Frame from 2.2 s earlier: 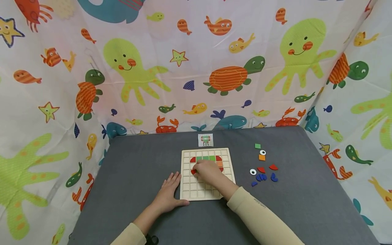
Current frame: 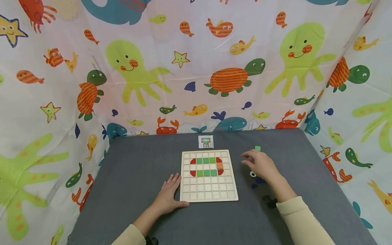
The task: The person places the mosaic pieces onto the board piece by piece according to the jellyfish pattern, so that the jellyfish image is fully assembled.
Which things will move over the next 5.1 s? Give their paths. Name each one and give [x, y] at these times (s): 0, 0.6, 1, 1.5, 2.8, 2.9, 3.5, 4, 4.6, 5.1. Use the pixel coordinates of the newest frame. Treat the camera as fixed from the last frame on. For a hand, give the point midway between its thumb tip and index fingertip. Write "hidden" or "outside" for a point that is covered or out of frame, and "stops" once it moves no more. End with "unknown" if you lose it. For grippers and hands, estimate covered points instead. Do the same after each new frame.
orange square tile: [262, 160] [262, 160] [262, 160] [261, 160] [226, 158] [223, 158] [212, 161] [199, 164] [192, 166] [192, 167]
right hand: [243, 159] [264, 160] [263, 161] [261, 160] [227, 158] [224, 159] [212, 161] [201, 164] [194, 166] [194, 166]

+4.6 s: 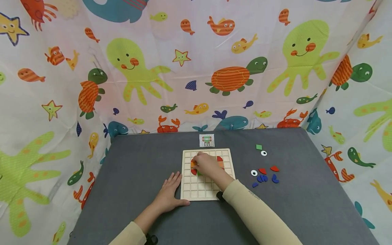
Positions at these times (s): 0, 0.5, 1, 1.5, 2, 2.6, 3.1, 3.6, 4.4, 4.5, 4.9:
white round eye tile: [263, 153] [263, 153] [263, 153] [263, 153] [263, 153] [263, 153] [263, 154] [255, 151] [228, 155] [226, 156] [216, 161]
right hand: [195, 164] [195, 165] [202, 159] [227, 153] [248, 149] [263, 152] [263, 153] [255, 151] [227, 156] [225, 157] [216, 161]

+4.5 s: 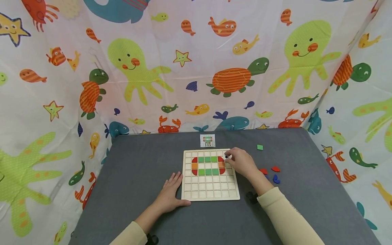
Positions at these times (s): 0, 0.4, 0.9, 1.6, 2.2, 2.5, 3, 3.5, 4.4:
white round eye tile: [227, 157] [217, 161] [214, 165] stops
white round eye tile: [255, 173] [255, 173] [255, 173] [255, 173] [255, 173] [255, 173] [255, 173] [251, 169] [226, 164]
right hand: [225, 158] [217, 161] [214, 164] [218, 161] [239, 164] [249, 168] [254, 173] [251, 169] [226, 164]

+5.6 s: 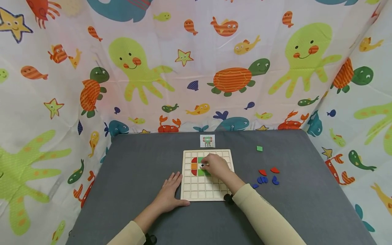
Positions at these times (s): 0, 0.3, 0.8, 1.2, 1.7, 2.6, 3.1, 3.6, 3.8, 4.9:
green square tile: [260, 148] [260, 148] [260, 148] [260, 148] [260, 148] [260, 149] [258, 149] [254, 150] [246, 153] [212, 177]
right hand: [202, 166] [201, 166] [200, 165] [207, 163] [222, 162] [257, 149] [258, 149] [253, 150] [246, 154] [213, 176]

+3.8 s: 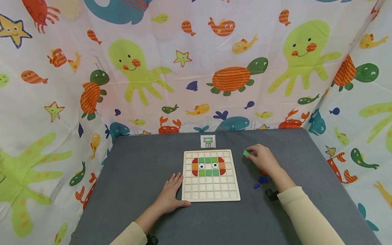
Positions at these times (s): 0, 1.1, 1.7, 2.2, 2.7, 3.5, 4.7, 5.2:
green square tile: [246, 153] [213, 177] [209, 181] stops
right hand: [247, 153] [214, 177] [210, 181] [210, 180] [213, 179] [260, 166] [274, 164] [270, 166]

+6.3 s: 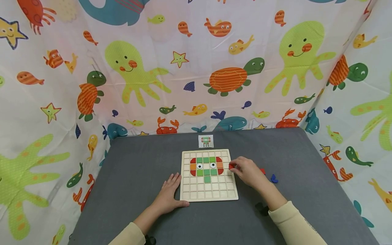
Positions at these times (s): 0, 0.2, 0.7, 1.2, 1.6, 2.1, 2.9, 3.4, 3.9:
red quarter-circle tile: [232, 166] [225, 169] [214, 177] stops
right hand: [231, 167] [223, 171] [214, 178] [213, 179] [214, 179] [237, 169] [265, 171] [262, 170] [260, 167]

